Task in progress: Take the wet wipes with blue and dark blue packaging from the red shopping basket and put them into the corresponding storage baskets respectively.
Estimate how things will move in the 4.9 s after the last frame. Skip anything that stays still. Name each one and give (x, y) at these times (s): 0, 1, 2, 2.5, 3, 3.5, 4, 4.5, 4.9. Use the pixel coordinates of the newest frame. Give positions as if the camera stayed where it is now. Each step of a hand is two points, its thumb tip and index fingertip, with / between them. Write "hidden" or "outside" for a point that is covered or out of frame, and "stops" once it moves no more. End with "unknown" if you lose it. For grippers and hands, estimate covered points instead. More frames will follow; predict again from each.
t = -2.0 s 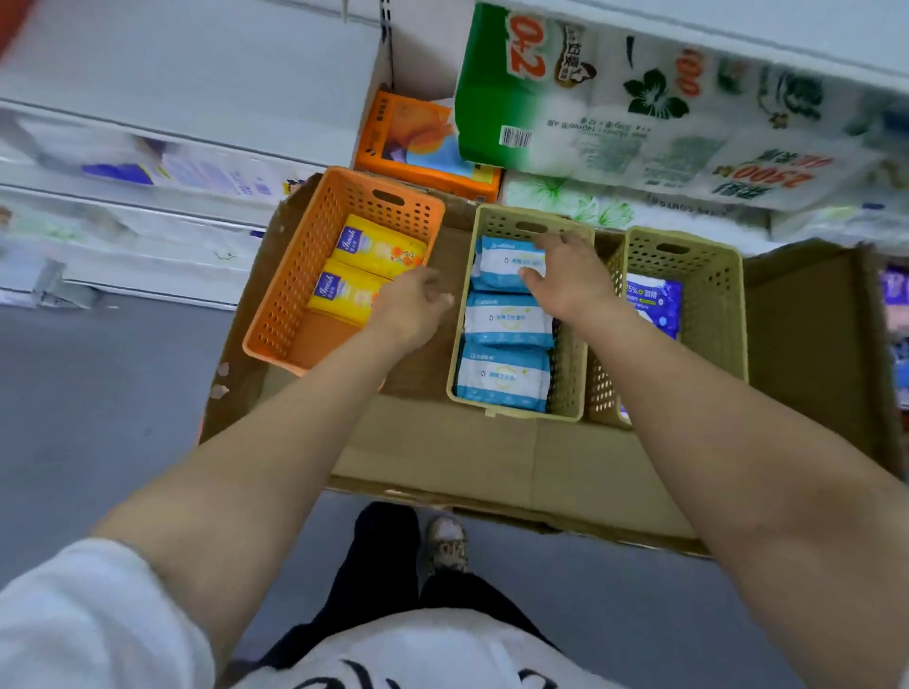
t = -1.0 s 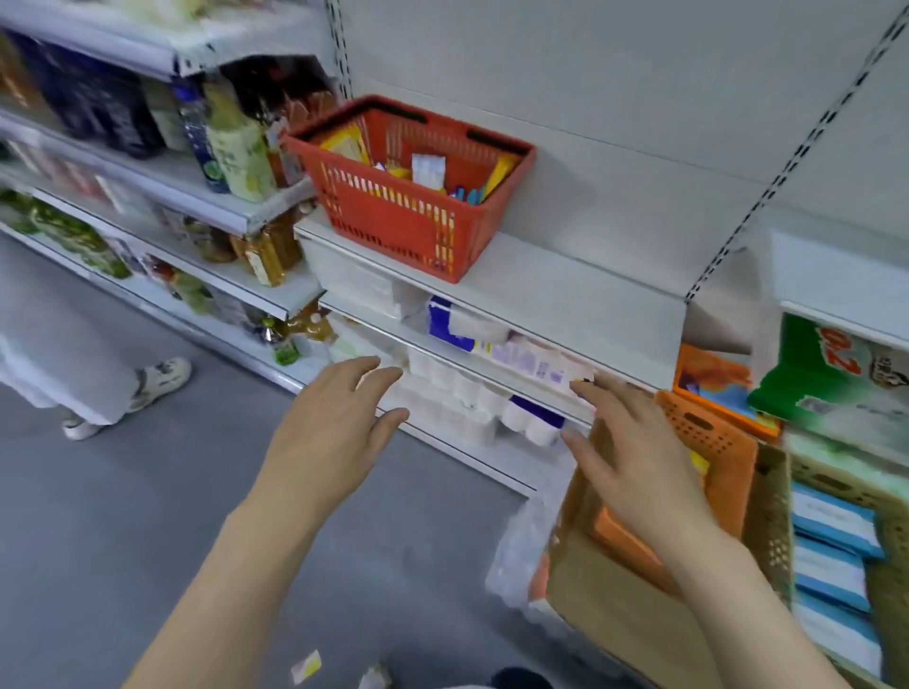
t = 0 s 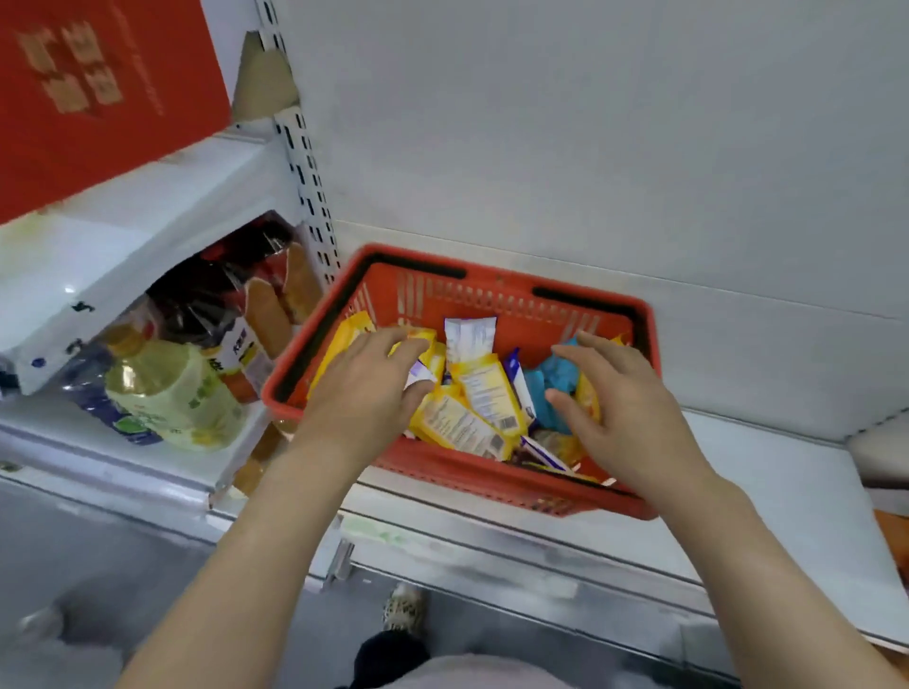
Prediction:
light blue wet wipe pack: (541, 395) (534, 376) (487, 349) (542, 347) (834, 633) outside outside outside outside
dark blue and white wet wipe pack: (518, 385) (518, 385) (467, 331) (472, 327) (702, 532) outside outside outside outside
left hand: (425, 381)/(421, 339) (456, 346)/(458, 316) (466, 320)/(468, 291) (455, 293)/(468, 293) (726, 547)/(713, 534) outside outside outside outside
right hand: (554, 398)/(558, 353) (526, 394)/(534, 385) (466, 332)/(486, 352) (530, 356)/(538, 349) (825, 659)/(838, 644) outside outside outside outside

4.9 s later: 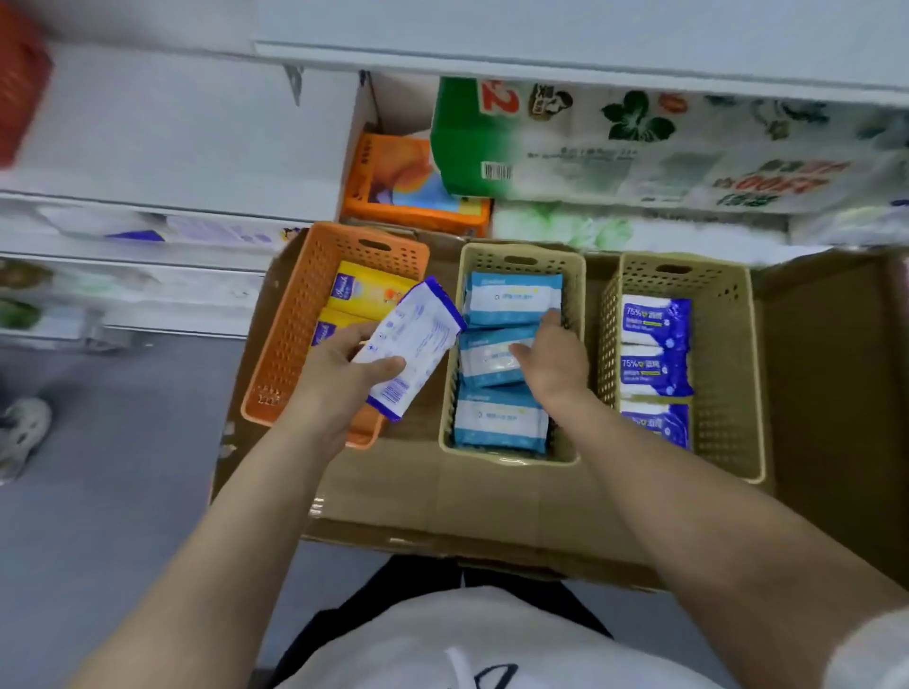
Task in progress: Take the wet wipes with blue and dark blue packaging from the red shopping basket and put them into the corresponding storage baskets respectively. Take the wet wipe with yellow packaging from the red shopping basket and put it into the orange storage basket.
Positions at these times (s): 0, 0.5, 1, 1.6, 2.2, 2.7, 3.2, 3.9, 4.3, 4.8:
dark blue and white wet wipe pack: (409, 348) (489, 322) (531, 346) (666, 317) (664, 396) (641, 370) (644, 374) (518, 670) hidden hidden
left hand: (403, 363)/(394, 333) (443, 315)/(462, 297) (522, 321)/(503, 306) (631, 374)/(614, 350) (626, 373)/(617, 343) (622, 376)/(610, 346) (619, 366)/(599, 339) outside outside outside
right hand: (518, 344)/(546, 319) (487, 321)/(497, 311) (538, 346)/(545, 336) (677, 310)/(674, 305) (666, 389)/(661, 375) (649, 422)/(643, 397) (648, 397)/(649, 380) (220, 510)/(219, 438) outside outside

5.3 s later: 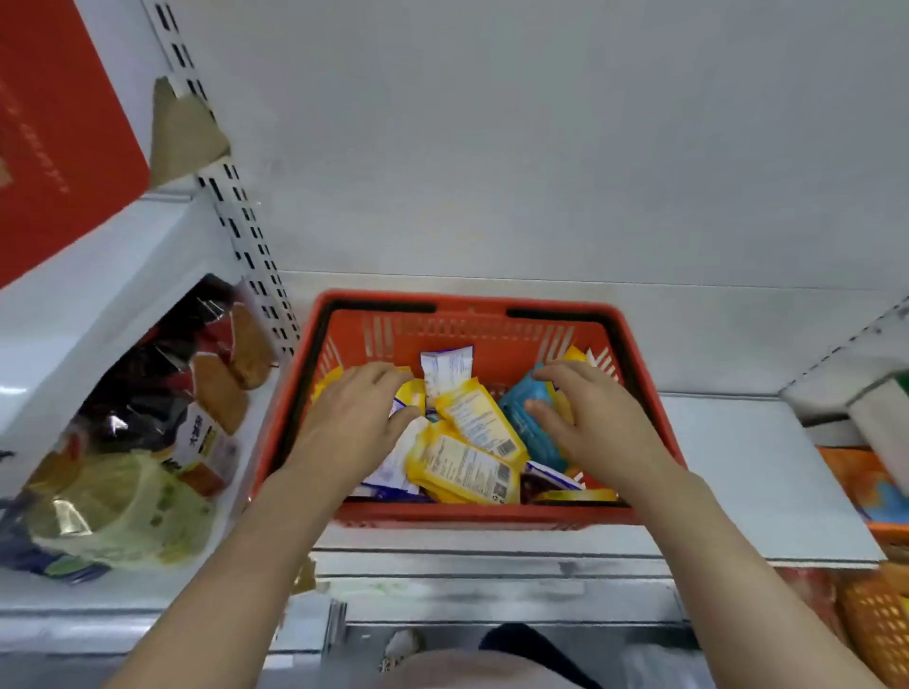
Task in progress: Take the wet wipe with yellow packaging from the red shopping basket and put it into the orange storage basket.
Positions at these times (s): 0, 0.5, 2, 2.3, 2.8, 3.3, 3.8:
yellow wet wipe pack: (481, 423) (478, 419) (550, 396) (526, 381) (508, 391) (704, 447) outside
yellow wet wipe pack: (464, 469) (464, 469) (470, 471) (460, 377) (463, 371) (613, 441) outside
left hand: (416, 405)/(409, 370) (424, 375)/(410, 334) (476, 480)/(452, 462) (477, 375)/(463, 373) (470, 370)/(466, 376) (617, 425)/(601, 384) outside
right hand: (528, 405)/(533, 377) (471, 415)/(482, 395) (547, 382)/(556, 380) (524, 372)/(541, 370) (502, 378)/(521, 377) (713, 441)/(716, 435) outside

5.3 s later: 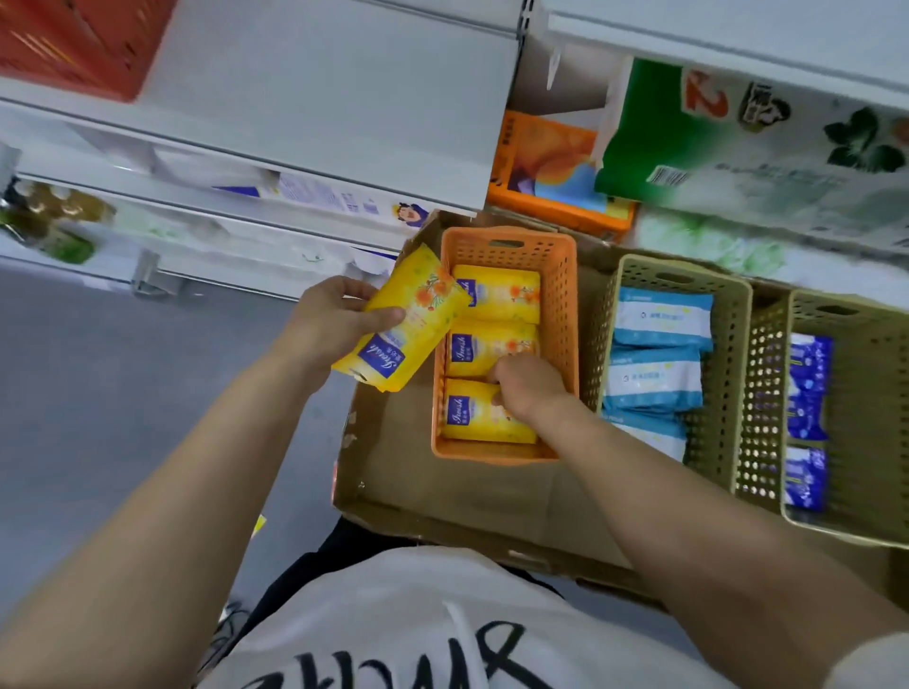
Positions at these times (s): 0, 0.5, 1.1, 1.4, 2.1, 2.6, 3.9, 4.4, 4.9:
yellow wet wipe pack: (402, 318) (473, 330) (493, 287) (486, 280) (490, 278) (508, 289) stops
left hand: (406, 312)/(381, 294) (477, 309)/(476, 288) (443, 311)/(443, 259) (444, 304)/(448, 254) (449, 300)/(442, 259) (270, 265)/(264, 215) outside outside outside
right hand: (495, 395)/(494, 383) (487, 316)/(488, 294) (499, 276)/(506, 259) (509, 274)/(514, 257) (492, 281)/(509, 255) (475, 242)/(490, 206) outside outside outside

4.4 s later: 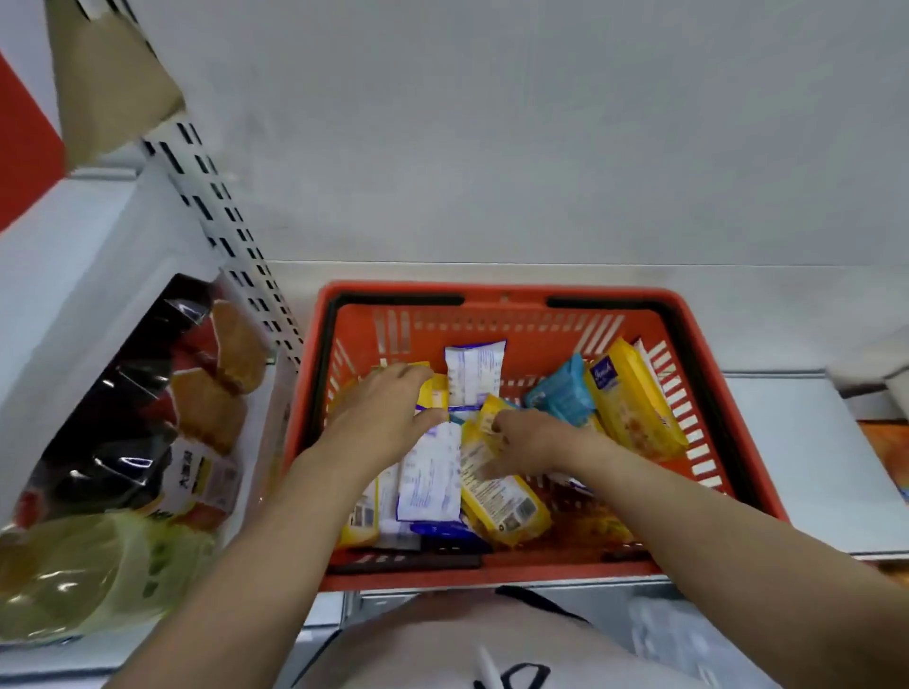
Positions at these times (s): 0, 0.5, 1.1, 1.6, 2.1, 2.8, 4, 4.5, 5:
yellow wet wipe pack: (500, 490) (562, 394) (591, 407) (602, 400) (614, 391) outside outside outside outside
yellow wet wipe pack: (490, 415) (490, 415) (486, 449) (498, 417) (545, 379) outside outside outside outside
dark blue and white wet wipe pack: (430, 472) (451, 459) (509, 485) stops
left hand: (446, 407)/(431, 364) (471, 421)/(454, 378) (513, 442)/(490, 407) (520, 401)/(511, 400) (558, 357)/(559, 366) outside outside outside outside
right hand: (474, 476)/(496, 435) (547, 394)/(559, 383) (577, 397)/(592, 394) (591, 386)/(600, 385) (595, 397)/(594, 372) outside outside outside outside

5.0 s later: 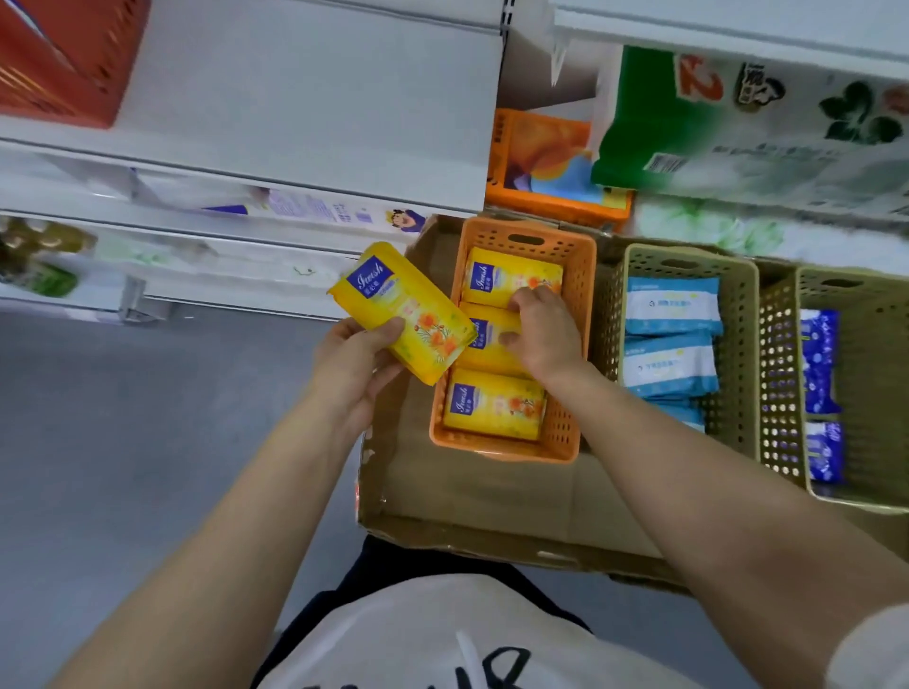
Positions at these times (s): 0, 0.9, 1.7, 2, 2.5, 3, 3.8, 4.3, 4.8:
yellow wet wipe pack: (403, 313) (488, 404) (484, 410) (492, 413) (492, 413) hidden hidden hidden hidden
left hand: (400, 323)/(384, 317) (453, 356)/(444, 338) (452, 356)/(443, 340) (436, 347)/(429, 337) outside outside outside outside outside
right hand: (504, 334)/(511, 304) (481, 401)/(479, 366) (487, 392)/(492, 369) (499, 377)/(502, 352) (298, 329)/(324, 249) outside outside outside outside

